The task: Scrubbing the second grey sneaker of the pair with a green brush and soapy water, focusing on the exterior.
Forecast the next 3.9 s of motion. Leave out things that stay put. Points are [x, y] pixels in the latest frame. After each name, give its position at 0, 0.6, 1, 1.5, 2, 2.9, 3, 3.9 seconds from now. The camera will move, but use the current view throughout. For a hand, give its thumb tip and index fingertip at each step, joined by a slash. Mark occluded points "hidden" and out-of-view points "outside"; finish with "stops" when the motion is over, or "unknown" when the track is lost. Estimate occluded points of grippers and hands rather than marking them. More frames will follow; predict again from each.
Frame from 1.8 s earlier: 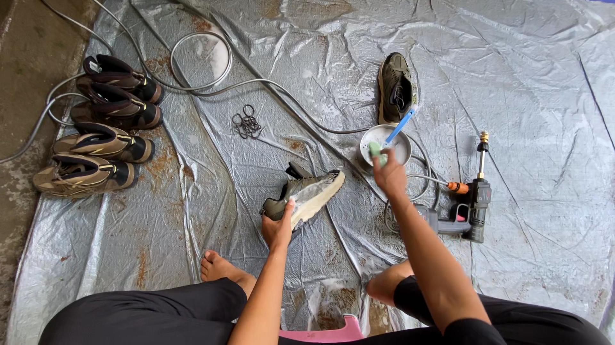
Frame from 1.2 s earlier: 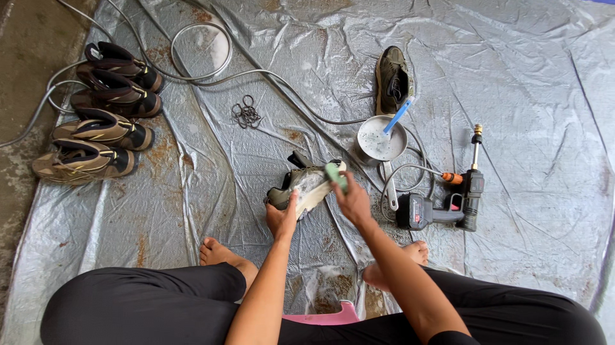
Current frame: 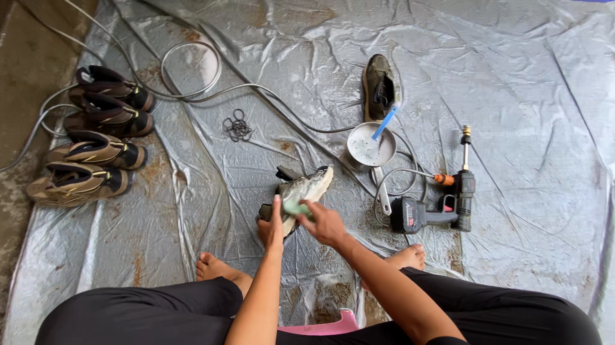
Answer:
grey sneaker with cream sole, unlaced: [299, 195] [298, 199] [296, 199] [297, 200] [296, 203] [299, 206] [301, 204] [292, 205]
green scrubbing brush: [297, 209] [325, 182] [329, 179] [293, 201] [311, 192] [312, 189] [296, 202] [297, 206]
left hand: [280, 198]/[270, 216] [277, 201]/[271, 214] [275, 201]/[273, 216] [275, 203]/[272, 216] [279, 208]/[271, 218] [284, 207]/[270, 214] [285, 209]/[269, 212] [273, 214]/[267, 234]
right hand: [296, 218]/[297, 203] [321, 191]/[325, 182] [324, 186]/[330, 177] [290, 211]/[291, 197] [307, 203]/[316, 201] [306, 198]/[311, 186] [293, 211]/[295, 200] [298, 218]/[298, 201]

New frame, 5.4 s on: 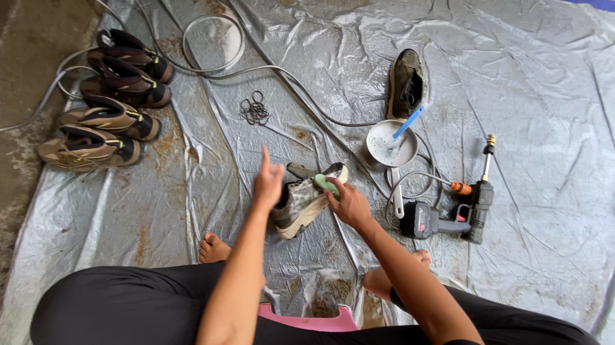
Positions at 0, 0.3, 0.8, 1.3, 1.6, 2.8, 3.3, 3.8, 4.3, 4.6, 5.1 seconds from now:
grey sneaker with cream sole, unlaced: [306, 200] [306, 200] [305, 195] [306, 201] [310, 197] [309, 198] [312, 198] [313, 198] [317, 198] [318, 197] [311, 198]
green scrubbing brush: [327, 184] [324, 186] [298, 197] [325, 177] [336, 175] [323, 195] [354, 166] [321, 190] [352, 166] [347, 166] [328, 189]
left hand: [286, 167]/[266, 143] [280, 173]/[278, 173] [293, 202]/[287, 183] [303, 203]/[298, 187] [306, 203]/[299, 186] [316, 209]/[289, 192] [315, 209]/[292, 192] [320, 210]/[299, 196] [322, 213]/[305, 198] [321, 212]/[305, 199] [317, 209]/[297, 196]
right hand: [325, 195]/[325, 182] [322, 196]/[323, 182] [299, 208]/[297, 195] [319, 189]/[323, 178] [330, 184]/[333, 169] [327, 206]/[322, 188] [351, 174]/[352, 160] [325, 203]/[321, 188] [348, 176]/[351, 164] [344, 178]/[346, 163] [333, 203]/[334, 195]

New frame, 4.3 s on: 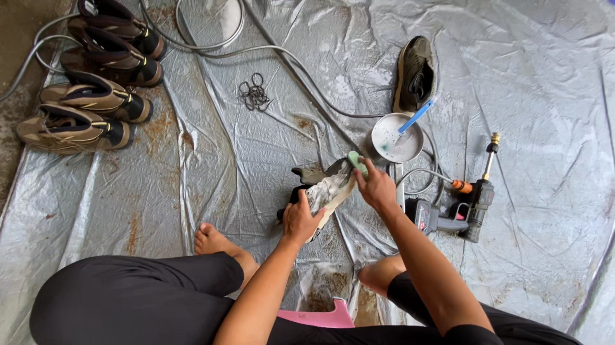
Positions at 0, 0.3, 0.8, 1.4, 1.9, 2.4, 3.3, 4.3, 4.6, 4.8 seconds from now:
grey sneaker with cream sole, unlaced: [319, 194] [320, 193] [313, 194] [308, 193] [305, 193] [311, 189] [316, 189] [314, 188] [324, 187] [326, 187]
green scrubbing brush: [357, 163] [352, 162] [332, 186] [336, 166] [328, 165] [312, 202] [338, 170] [339, 153] [354, 141] [402, 136]
left hand: [324, 210]/[307, 193] [323, 209]/[306, 194] [319, 206]/[298, 190] [309, 200]/[282, 184] [319, 209]/[280, 190] [325, 218]/[287, 196] [328, 212]/[292, 193] [327, 212]/[289, 188] [329, 216]/[298, 187] [327, 215]/[303, 187]
right hand: [353, 172]/[356, 160] [349, 175]/[351, 159] [337, 201]/[337, 192] [335, 178]/[341, 168] [328, 178]/[329, 163] [318, 214]/[318, 206] [338, 183]/[343, 166] [337, 166]/[341, 154] [349, 150]/[354, 143] [393, 144]/[402, 138]

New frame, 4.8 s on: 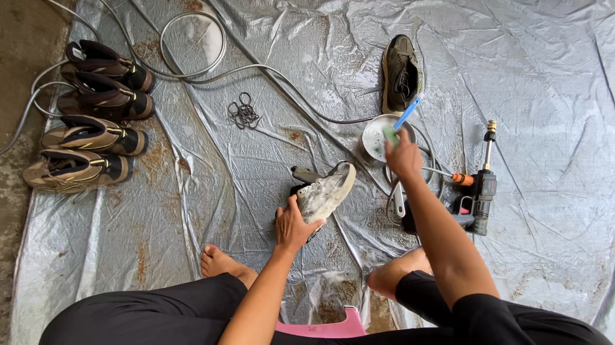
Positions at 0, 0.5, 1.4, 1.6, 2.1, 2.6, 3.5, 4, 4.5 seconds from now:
grey sneaker with cream sole, unlaced: [320, 196] [308, 197] [314, 208] [313, 209] [316, 207] [314, 208] [317, 204] [315, 200] [316, 199]
green scrubbing brush: [391, 135] [328, 184] [341, 192] [343, 189] [358, 179] [346, 189] [364, 175] [322, 198] [333, 190]
left hand: [325, 224]/[298, 199] [316, 210]/[295, 196] [322, 226]/[314, 213] [322, 226]/[313, 216] [324, 225]/[314, 215] [321, 225]/[313, 214] [324, 220]/[315, 211] [317, 192]/[326, 193] [313, 197]/[319, 196]
right hand: [383, 144]/[392, 137] [331, 196]/[331, 183] [342, 202]/[344, 191] [343, 201]/[347, 192] [353, 190]/[356, 180] [345, 199]/[346, 188] [361, 186]/[364, 177] [321, 212]/[323, 195] [332, 199]/[331, 191]

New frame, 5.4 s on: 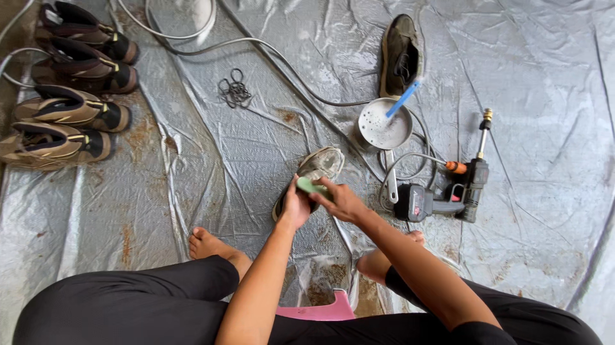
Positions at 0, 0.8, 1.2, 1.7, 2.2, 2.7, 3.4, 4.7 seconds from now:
green scrubbing brush: [310, 187] [318, 178] [320, 176] [316, 175] [307, 185] [315, 175] [326, 168] [319, 169]
left hand: [297, 173]/[317, 175] [298, 173]/[317, 176] [292, 175]/[315, 179] [295, 179]/[314, 183] [299, 182]/[316, 181] [301, 180]/[312, 181] [302, 181]/[312, 182] [325, 191]/[323, 190]
right hand: [313, 200]/[312, 188] [317, 184]/[320, 180] [318, 183]/[319, 176] [314, 184]/[317, 178] [314, 187]/[313, 185] [315, 180]/[318, 172] [322, 176]/[327, 169] [314, 177]/[319, 169]

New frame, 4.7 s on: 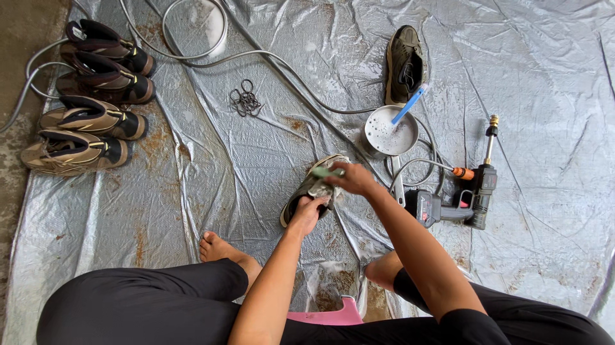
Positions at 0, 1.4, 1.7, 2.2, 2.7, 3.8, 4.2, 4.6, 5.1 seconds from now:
green scrubbing brush: [327, 173] [334, 185] [319, 196] [330, 189] [333, 178] [327, 175] [348, 171] [356, 160] [330, 173]
left hand: [333, 195]/[331, 194] [317, 182]/[325, 182] [313, 184]/[319, 187] [320, 195]/[314, 203] [320, 197]/[321, 190] [320, 196]/[318, 203] stops
right hand: [322, 181]/[327, 174] [329, 192]/[333, 187] [318, 207]/[321, 196] [326, 198]/[329, 190] [327, 187]/[331, 181] [325, 184]/[328, 176] [346, 179]/[350, 172] [350, 168]/[357, 163] [330, 184]/[332, 175]

